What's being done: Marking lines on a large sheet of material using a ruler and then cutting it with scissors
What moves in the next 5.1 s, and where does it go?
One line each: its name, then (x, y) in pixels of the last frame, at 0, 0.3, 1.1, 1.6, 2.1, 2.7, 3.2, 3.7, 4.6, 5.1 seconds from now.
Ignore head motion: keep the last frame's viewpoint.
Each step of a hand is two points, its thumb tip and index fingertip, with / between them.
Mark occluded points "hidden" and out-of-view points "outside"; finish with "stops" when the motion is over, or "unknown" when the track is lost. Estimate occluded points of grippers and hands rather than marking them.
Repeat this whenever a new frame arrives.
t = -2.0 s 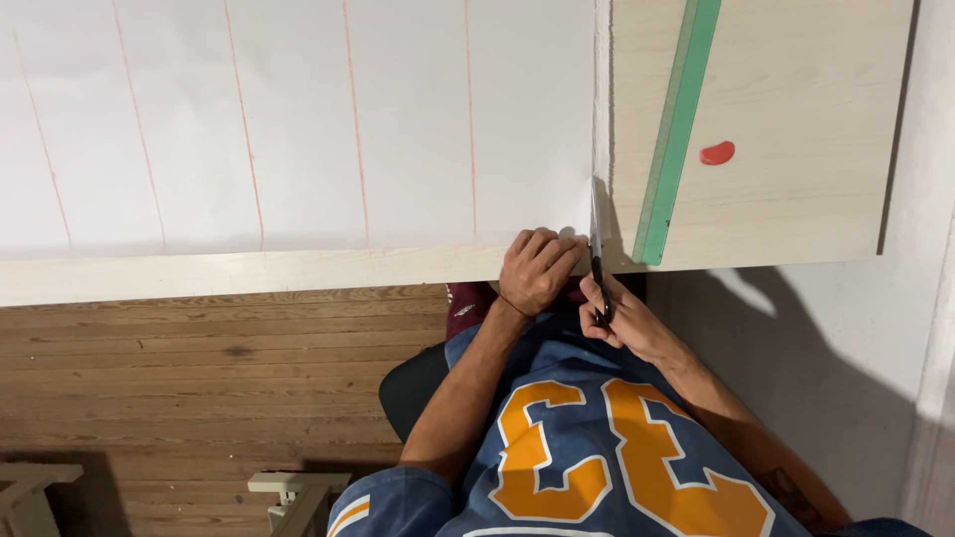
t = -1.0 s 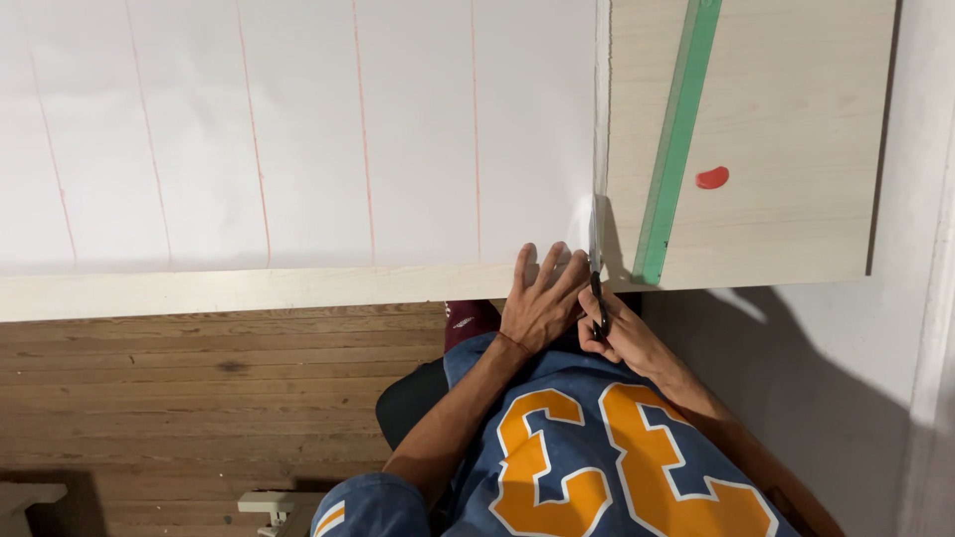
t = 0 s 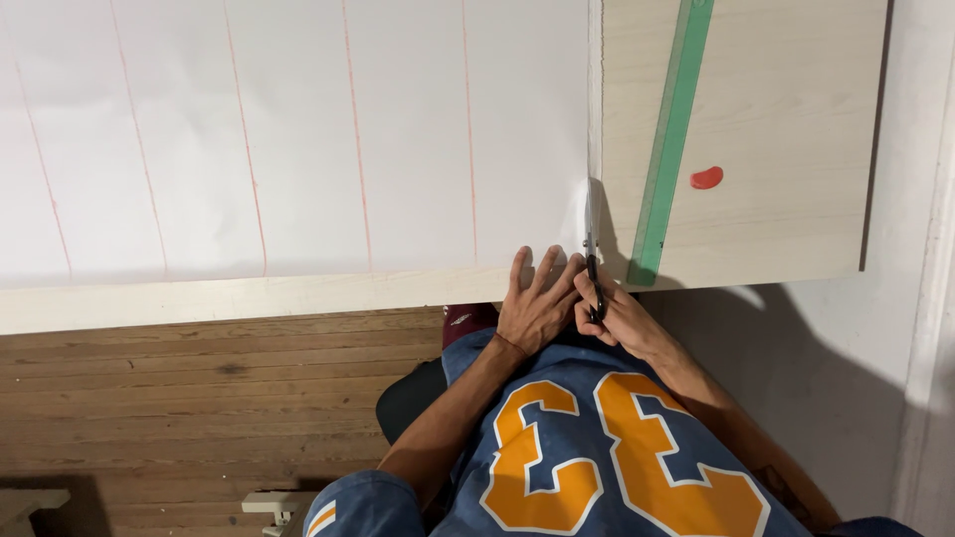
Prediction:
black-handled scissors: (591, 254) (592, 247) (592, 230) (590, 217) (590, 200) (591, 182) (591, 163) (590, 149) (588, 125) (589, 113)
right hand: (578, 267)/(564, 289) (582, 262)/(570, 289) (582, 241)/(573, 282) (580, 225)/(573, 258) (579, 208)/(580, 268) (576, 188)/(582, 251) (578, 169)/(586, 238) (575, 159)/(579, 210) (572, 132)/(576, 186) (576, 120)/(579, 177)

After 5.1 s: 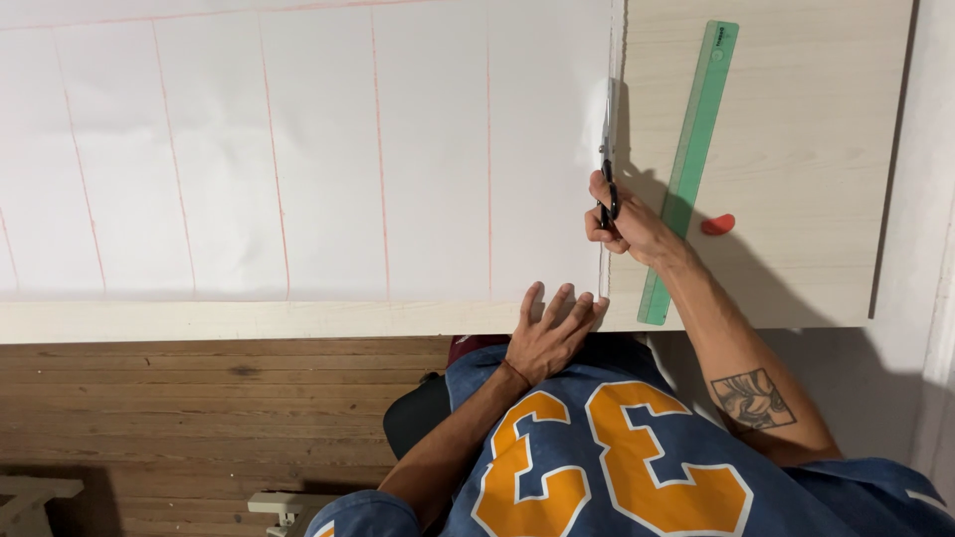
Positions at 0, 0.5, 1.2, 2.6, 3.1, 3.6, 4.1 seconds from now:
black-handled scissors: (606, 158) (607, 150) (607, 139) (610, 98) (610, 85) (610, 75) (612, 61)
right hand: (593, 165)/(594, 218) (589, 150)/(597, 215) (591, 143)/(595, 181) (598, 96)/(594, 139) (598, 84)/(599, 123) (597, 73)/(596, 114) (600, 59)/(597, 103)

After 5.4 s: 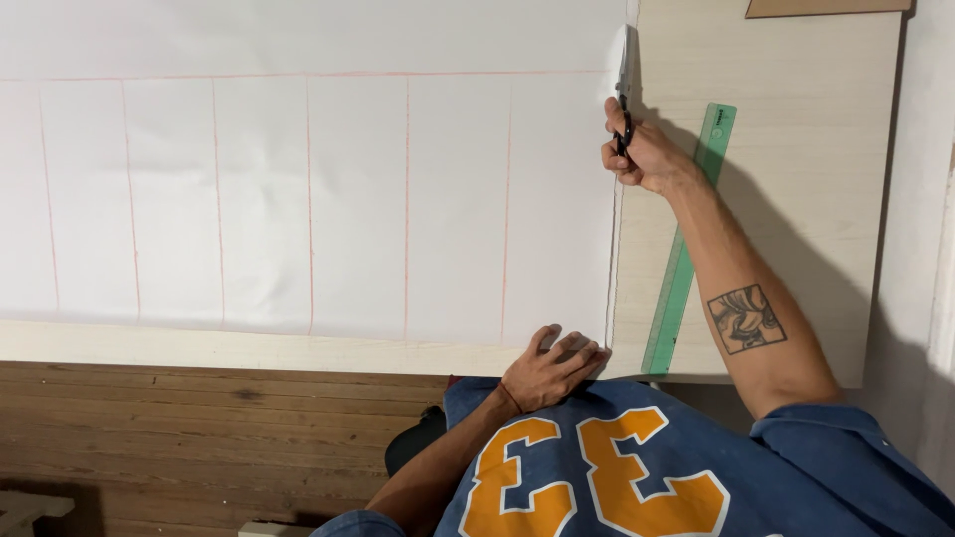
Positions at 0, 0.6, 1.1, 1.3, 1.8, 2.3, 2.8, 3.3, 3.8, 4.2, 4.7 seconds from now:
black-handled scissors: (622, 97) (624, 59) (626, 49) (630, 138) (749, 300) (869, 285) (696, 288) (691, 194) (696, 122) (716, 111) (803, 83)
thin strip of white material: hidden (638, 182) (638, 182) (638, 182) (638, 182) (638, 182) (638, 182) (638, 182) (656, 108) (652, 102) (669, 138)
left hand: (583, 366)/(603, 354) (584, 378)/(606, 356) (581, 378)/(606, 356) (588, 374)/(607, 355) (611, 348)/(607, 306) (232, 412)/(244, 309) (517, 277)/(512, 249) (620, 190)/(616, 151) (633, 146)/(591, 112) (664, 159)/(641, 120) (743, 232)/(726, 180)
right hand: (607, 92)/(610, 127) (604, 53)/(622, 93) (616, 47)/(620, 93) (645, 138)/(612, 172) (789, 320)/(718, 318) outside/(881, 296) (735, 308)/(681, 317) (735, 191)/(669, 232) (711, 109)/(687, 184) (737, 104)/(706, 154) (780, 125)/(809, 125)

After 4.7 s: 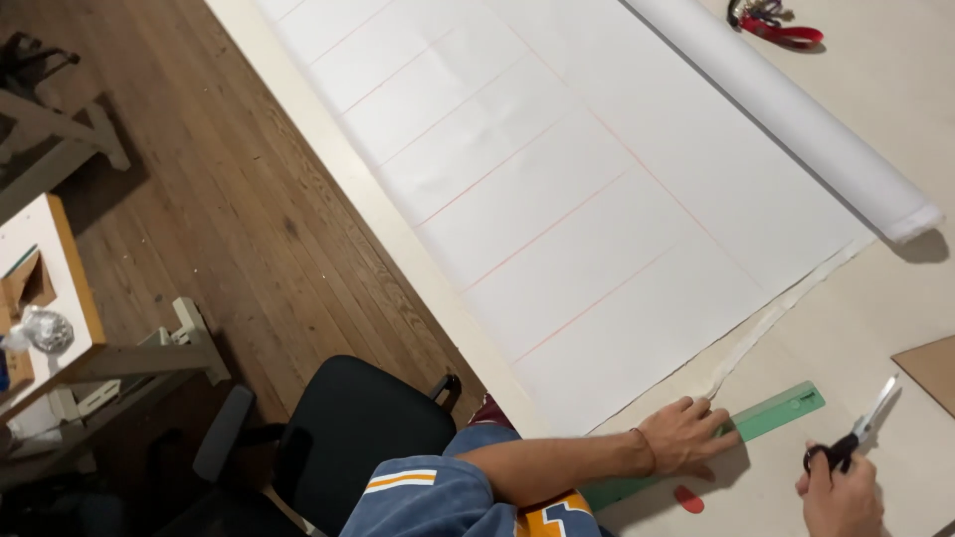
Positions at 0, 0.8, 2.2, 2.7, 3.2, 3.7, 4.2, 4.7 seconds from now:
black-handled scissors: (857, 433) (831, 442) hidden hidden hidden hidden hidden hidden
green plastic ruler: (707, 443) (685, 443) (160, 132) (62, 168) outside outside outside outside
red tailor's chalk: (688, 500) (688, 500) hidden (248, 66) outside outside hidden hidden
left hand: (714, 482)/(739, 434) (686, 436)/(689, 425) (239, 169)/(230, 128) (138, 201)/(115, 183) outside outside outside outside
right hand: (813, 441)/(833, 467) (790, 460)/(823, 476) (501, 202)/(510, 204) (292, 91)/(292, 72) (330, 5)/outside outside/(279, 3) outside outside

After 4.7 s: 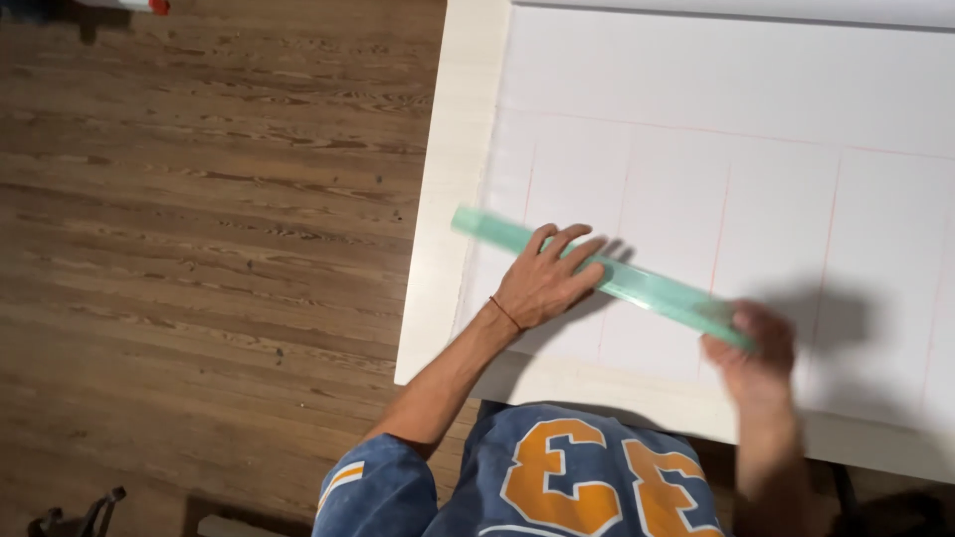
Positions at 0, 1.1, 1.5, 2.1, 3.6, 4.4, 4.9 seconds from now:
green plastic ruler: (604, 277) (555, 226) (554, 221) (553, 222) (545, 219) (524, 211) (523, 210)
red tailor's chalk: hidden hidden (578, 381) (579, 389) (581, 226) stops
left hand: (602, 273)/(590, 274) (553, 278)/(564, 200) (555, 271)/(562, 196) (553, 270)/(561, 198) (545, 271)/(550, 193) (521, 267)/(527, 191) (521, 265)/(526, 190)
right hand: (732, 314)/(735, 323) (545, 392)/(544, 359) (547, 390)/(547, 357) (553, 398)/(556, 370) (578, 228)/(574, 225) stops

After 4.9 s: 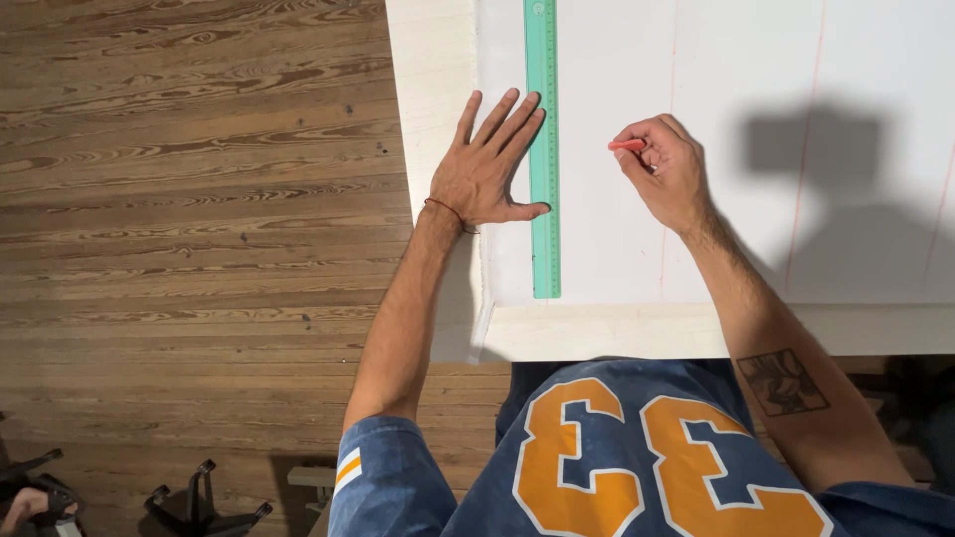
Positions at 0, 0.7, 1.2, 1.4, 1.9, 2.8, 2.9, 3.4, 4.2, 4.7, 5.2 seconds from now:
red tailor's chalk: (627, 145) (572, 145) (569, 150) (567, 150) (565, 152) (563, 150) (566, 151) (559, 152) (608, 148) stops
right hand: (624, 150)/(619, 149) (573, 144)/(561, 145) (570, 148)/(562, 150) (570, 147)/(563, 150) (569, 148)/(566, 153) (575, 146)/(564, 151) (581, 148)/(569, 153) (560, 147)/(565, 156) (625, 143)/(611, 149) stops

